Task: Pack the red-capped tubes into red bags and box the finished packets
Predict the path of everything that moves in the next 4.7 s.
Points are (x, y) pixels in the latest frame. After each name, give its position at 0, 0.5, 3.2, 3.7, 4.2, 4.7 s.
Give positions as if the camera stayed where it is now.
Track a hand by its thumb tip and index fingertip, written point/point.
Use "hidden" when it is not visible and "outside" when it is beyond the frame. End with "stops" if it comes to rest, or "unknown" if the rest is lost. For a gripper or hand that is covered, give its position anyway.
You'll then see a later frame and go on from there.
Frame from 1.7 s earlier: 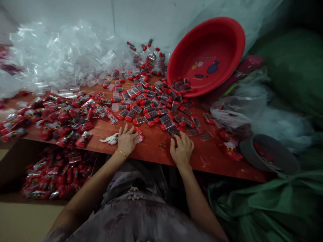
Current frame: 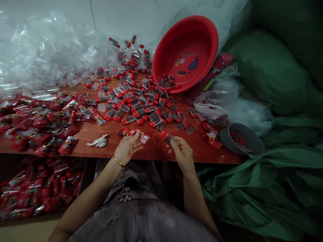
red-capped tube: (169, 138) (154, 150) hidden hidden hidden hidden
left hand: (141, 132)/(139, 137) (144, 138)/(142, 139) unknown
right hand: (170, 141)/(169, 139) (159, 151)/(157, 149) (166, 129)/(170, 123) (153, 140)/(152, 135) (150, 142)/(147, 139) (133, 133)/(132, 141)

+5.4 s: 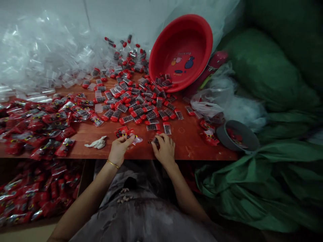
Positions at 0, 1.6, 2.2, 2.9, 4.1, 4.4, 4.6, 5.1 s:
red-capped tube: (157, 140) hidden (138, 144) (132, 140) hidden hidden hidden hidden
red printed bag: (122, 132) (122, 132) (122, 132) (122, 132) (122, 132) (122, 132) (122, 132) (130, 132)
red-capped tube: (153, 126) (153, 126) (153, 126) (153, 126) (145, 137) (145, 138) (145, 137) (148, 136)
left hand: (136, 136)/(133, 138) (143, 144)/(141, 143) (138, 139)/(138, 140) (137, 142)/(138, 145) (105, 135)/(103, 130) (125, 135)/(125, 131) (123, 134)/(125, 132) (133, 138)/(131, 131)

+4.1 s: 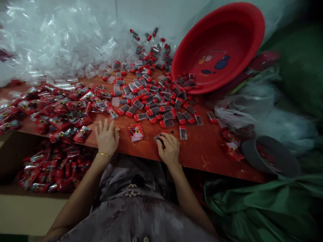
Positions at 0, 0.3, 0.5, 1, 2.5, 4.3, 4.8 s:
red printed bag: (136, 132) (136, 132) (136, 132) (149, 131) (144, 138) (142, 134) (138, 134)
red-capped tube: (159, 138) (159, 138) (159, 138) (164, 137) (157, 155) (150, 142) (144, 139)
left hand: (119, 129)/(117, 124) (138, 132)/(138, 128) (137, 131)/(138, 128) (148, 137)/(146, 129) (147, 137)/(144, 140) (149, 137)/(149, 141) (146, 138)/(147, 144)
right hand: (158, 140)/(158, 138) (159, 140)/(158, 138) (159, 141)/(158, 138) (150, 134)/(148, 141) (159, 155)/(159, 155) (158, 144)/(156, 147) (149, 143)/(149, 143)

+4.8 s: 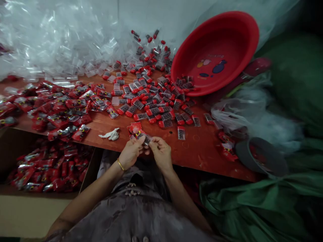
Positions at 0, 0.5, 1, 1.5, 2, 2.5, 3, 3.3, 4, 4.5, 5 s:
red printed bag: (138, 133) (138, 136) (95, 121) stops
red printed bag: (135, 129) (135, 129) (135, 129) (135, 129) (135, 129) (144, 129) (150, 134) (151, 132) (151, 139) (151, 144) (151, 138)
red-capped tube: (181, 133) (181, 133) (175, 133) (170, 137) (170, 136) (172, 137) (172, 137) (171, 138) (162, 156) (162, 153) (160, 146)
left hand: (146, 137)/(146, 143) (146, 138)/(146, 144) (101, 115)/(105, 118) (134, 131)/(133, 124) (136, 131)/(137, 130) (143, 134)/(141, 127) (149, 133)/(145, 135) (149, 131)/(145, 135) (151, 137)/(149, 140) (152, 139)/(152, 140) (159, 147)/(155, 143)
right hand: (148, 142)/(149, 142) (143, 140)/(145, 145) (172, 134)/(177, 129) (167, 137)/(169, 133) (167, 138)/(167, 135) (147, 132)/(144, 138) (158, 136)/(155, 136) (172, 140)/(173, 135) (163, 159)/(159, 156) (160, 155)/(158, 153) (160, 149)/(158, 146)

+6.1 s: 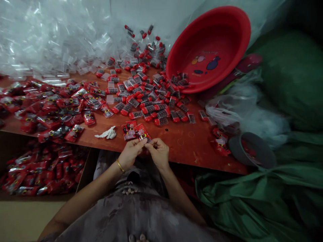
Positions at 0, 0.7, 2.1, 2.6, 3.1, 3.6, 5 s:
red printed bag: (142, 134) (75, 119) stops
red printed bag: (130, 130) (130, 130) (136, 130) (136, 131) (142, 131) (146, 131) (145, 138)
red-capped tube: hidden (158, 135) hidden (159, 132) (159, 132) (159, 132) (153, 153)
left hand: (148, 140)/(147, 145) (113, 130)/(108, 127) (116, 132)/(111, 130) (137, 134)/(136, 128) (137, 131)/(139, 127) (143, 135)/(141, 136) (146, 136)/(144, 137)
right hand: (144, 142)/(149, 145) (157, 138)/(162, 130) (140, 130)/(139, 128) (151, 136)/(149, 134) (144, 132)/(144, 128) (145, 135)/(141, 142) (159, 148)/(147, 158)

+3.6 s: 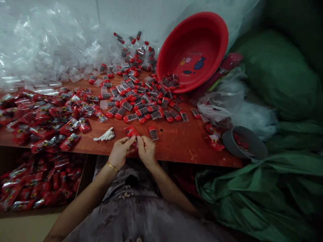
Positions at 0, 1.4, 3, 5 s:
red-capped tube: (153, 134) (149, 155) hidden (144, 143)
left hand: (136, 137)/(135, 138) (139, 138)/(138, 140) (146, 141)/(148, 143) (141, 139)/(143, 150)
right hand: (139, 138)/(136, 145) (153, 149)/(143, 160) unknown

